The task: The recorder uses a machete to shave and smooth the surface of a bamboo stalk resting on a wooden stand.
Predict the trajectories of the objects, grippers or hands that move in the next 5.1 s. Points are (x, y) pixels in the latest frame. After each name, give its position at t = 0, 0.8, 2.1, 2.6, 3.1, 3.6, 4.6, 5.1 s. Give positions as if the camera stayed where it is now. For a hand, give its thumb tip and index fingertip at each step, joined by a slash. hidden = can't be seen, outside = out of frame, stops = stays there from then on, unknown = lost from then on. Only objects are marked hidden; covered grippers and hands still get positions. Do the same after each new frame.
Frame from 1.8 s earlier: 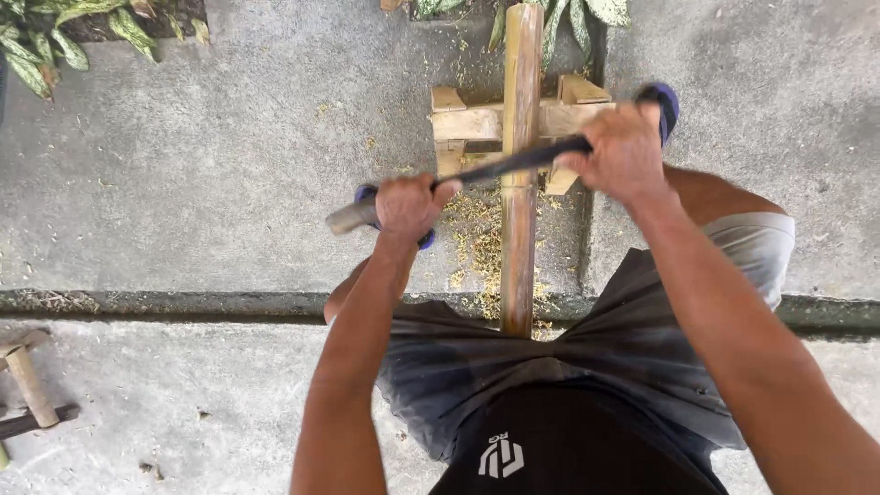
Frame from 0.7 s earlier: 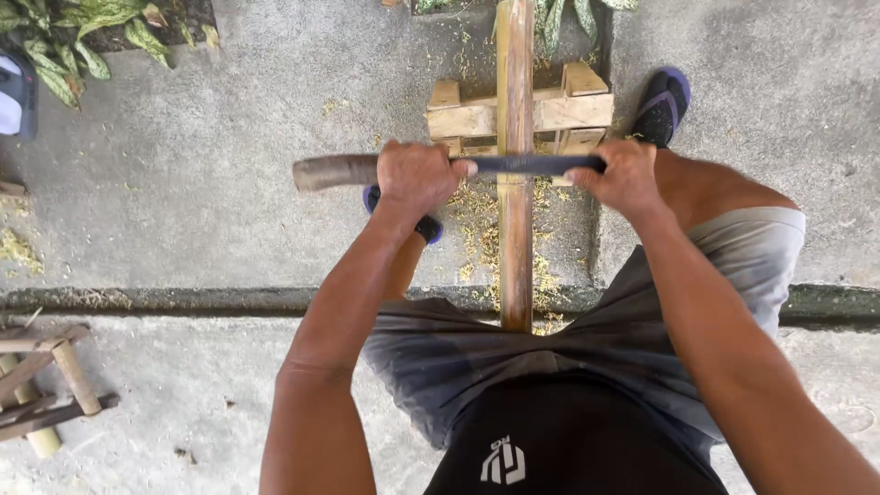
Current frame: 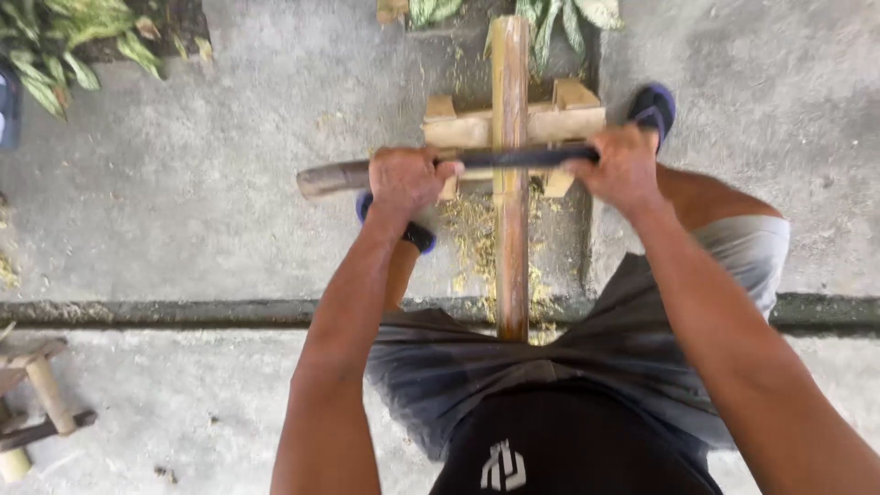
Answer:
machete with wooden handle: (470, 161) (484, 184) (451, 30) (464, 125) (466, 194) (451, 41) (460, 189) (461, 211)
left hand: (468, 162)/(434, 166) (462, 186)/(437, 192) (446, 38)/(405, 55) (455, 133)/(422, 145) (460, 199)/(427, 206) (436, 58)/(401, 72) (442, 193)/(414, 203) (447, 219)/(418, 226)
right hand: (564, 164)/(591, 149) (569, 184)/(594, 164) unknown

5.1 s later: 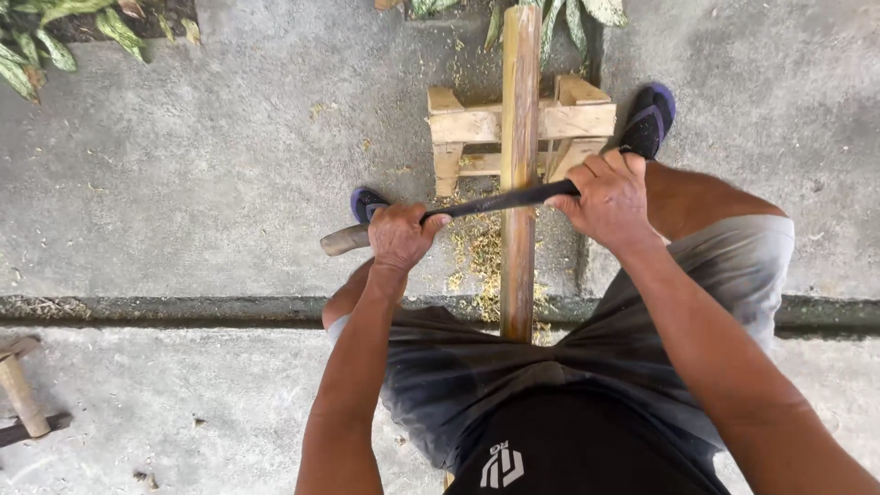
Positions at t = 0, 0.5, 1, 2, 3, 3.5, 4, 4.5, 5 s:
machete with wooden handle: (465, 209) (462, 117) (453, 10) (454, 69) (449, 46) (427, 101) (409, 46) (419, 94) (422, 146)
left hand: (450, 217)/(420, 224) (449, 128)/(414, 142) (460, 11)/(417, 30) (460, 71)/(421, 89) (453, 49)/(411, 69) (426, 108)/(386, 134) (409, 51)/(363, 70) (414, 99)/(375, 114) (423, 150)/(384, 165)
right hand: (545, 200)/(575, 183) (554, 101)/(574, 79) (565, 8)/outside (561, 61)/(590, 27) (567, 34)/(593, 4) (534, 76)/(552, 44) (524, 25)/(544, 1) (526, 73)/(549, 29) (548, 114)/(553, 81)

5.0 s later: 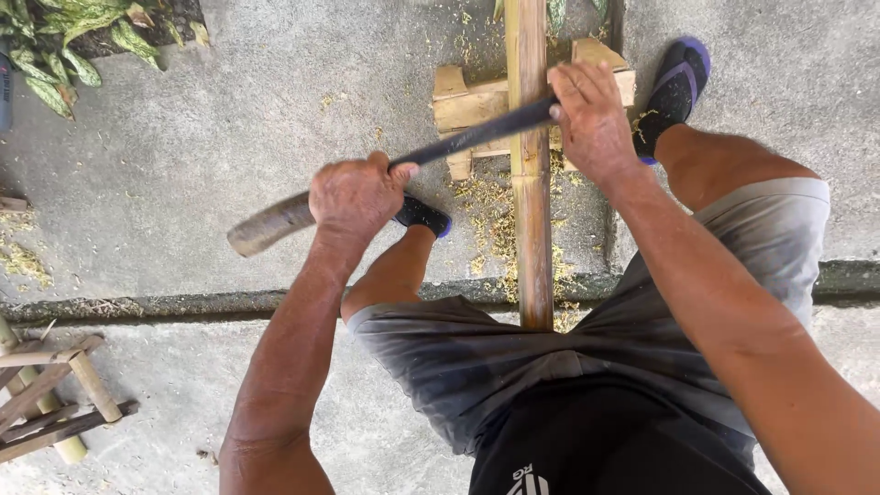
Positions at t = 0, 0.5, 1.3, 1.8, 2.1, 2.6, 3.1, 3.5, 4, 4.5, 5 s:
machete with wooden handle: (415, 158) (416, 176) (395, 120) (394, 65) (405, 149) (399, 130) (397, 154) (394, 181) (388, 170) (393, 162) (400, 172)
left hand: (414, 165)/(377, 182) (414, 180)/(395, 183) (404, 117)/(368, 141) (400, 67)/(371, 99) (411, 152)/(380, 170) (405, 137)/(375, 161) (409, 149)/(378, 172) (407, 166)/(377, 184) (409, 170)/(375, 184) (407, 159)/(374, 179) (411, 178)/(377, 198)
right hand: (553, 106)/(556, 69) (549, 139)/(548, 94) (542, 76)/(552, 33) outside (535, 92)/(544, 69) (532, 83)/(537, 51) (526, 101)/(537, 72) (533, 118)/(542, 114) (527, 112)/(533, 92) (527, 106)/(537, 84) (535, 138)/(543, 108)

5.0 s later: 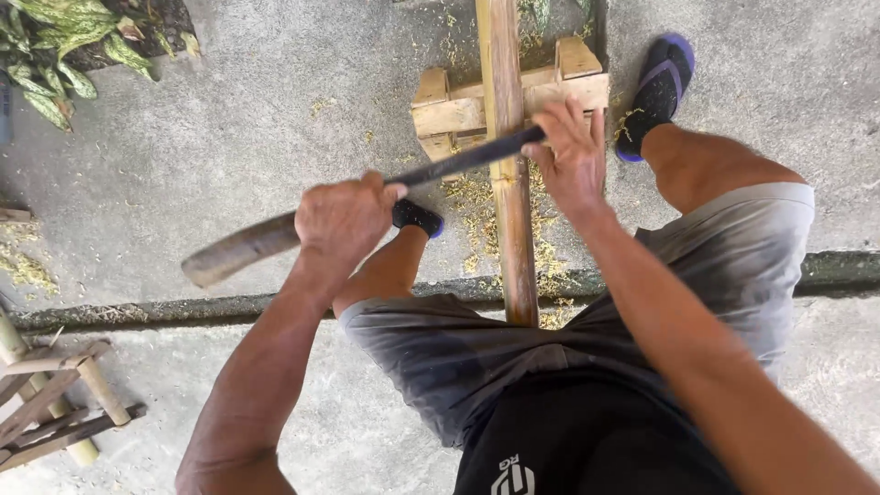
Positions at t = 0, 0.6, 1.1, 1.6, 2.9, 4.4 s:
machete with wooden handle: (388, 186) (385, 191) (391, 198) (390, 106) (386, 176) (398, 166)
left hand: (398, 193)/(365, 212) (406, 198)/(374, 207) (403, 198)/(371, 209) (388, 112)/(359, 134) (400, 175)/(373, 187) (403, 170)/(372, 186)
right hand: (524, 149)/(531, 119) (525, 146)/(531, 127) (528, 161)/(539, 139) (529, 39)/(529, 9) (529, 139)/(537, 111) (535, 122)/(538, 97)

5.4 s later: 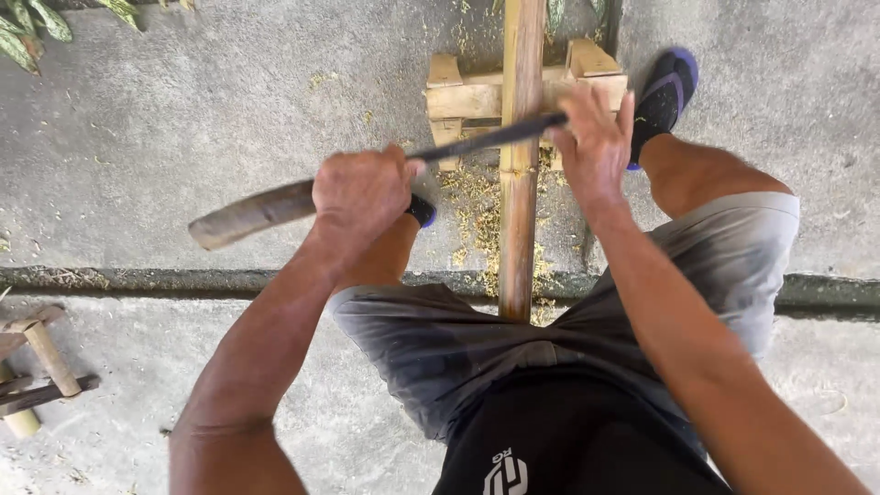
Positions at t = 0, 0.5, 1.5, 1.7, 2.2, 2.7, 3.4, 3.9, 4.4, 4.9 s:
machete with wooden handle: (399, 162) (388, 164) (399, 173) (394, 164) (397, 174) (406, 197) (398, 186) (415, 180) (405, 14) (422, 139)
left hand: (422, 169)/(385, 183) (423, 167)/(384, 178) (427, 178)/(391, 177) (417, 171)/(386, 173) (418, 182)/(387, 187) (420, 200)/(387, 201) (410, 195)/(384, 200) (421, 185)/(388, 197) (419, 20)/(378, 32) (423, 149)/(388, 170)
right hand: (544, 134)/(558, 111) (540, 141)/(557, 114) (722, 156)/(774, 128) (746, 163)/(782, 137) (748, 167)/(774, 147) (754, 171)/(779, 148) (717, 159)/(737, 143) (549, 163)/(563, 122) (586, 19)/(595, 32) (552, 106)/(568, 76)

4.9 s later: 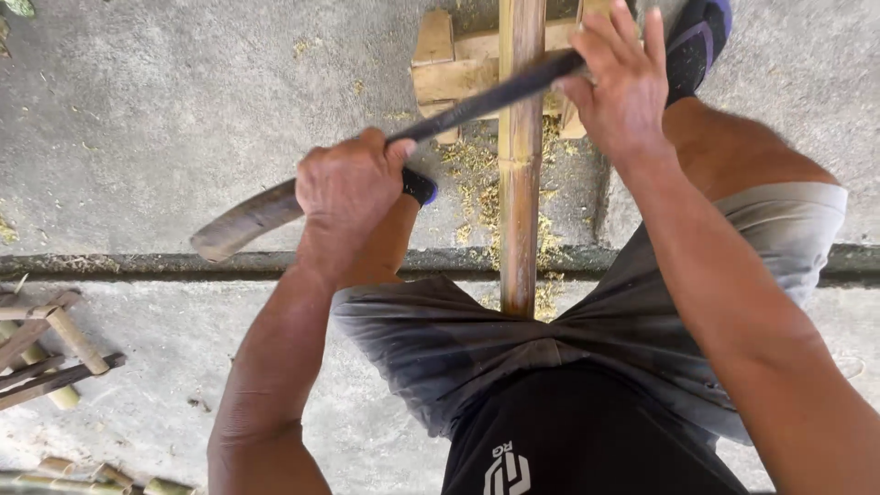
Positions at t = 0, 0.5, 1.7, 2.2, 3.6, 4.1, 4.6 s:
machete with wooden handle: (410, 136) (399, 125) (402, 154) (411, 138) (430, 140) (438, 171) (410, 139)
left hand: (411, 150)/(374, 173) (413, 134)/(374, 157) (417, 160)/(384, 171) (416, 155)/(384, 164) (426, 149)/(401, 160) (423, 167)/(404, 175) (420, 159)/(385, 172)
right hand: (557, 88)/(576, 50) (545, 87)/(564, 46) (555, 115)/(577, 83) (558, 116)/(583, 82) (570, 117)/(587, 86) (573, 133)/(582, 109) (561, 113)/(574, 84)

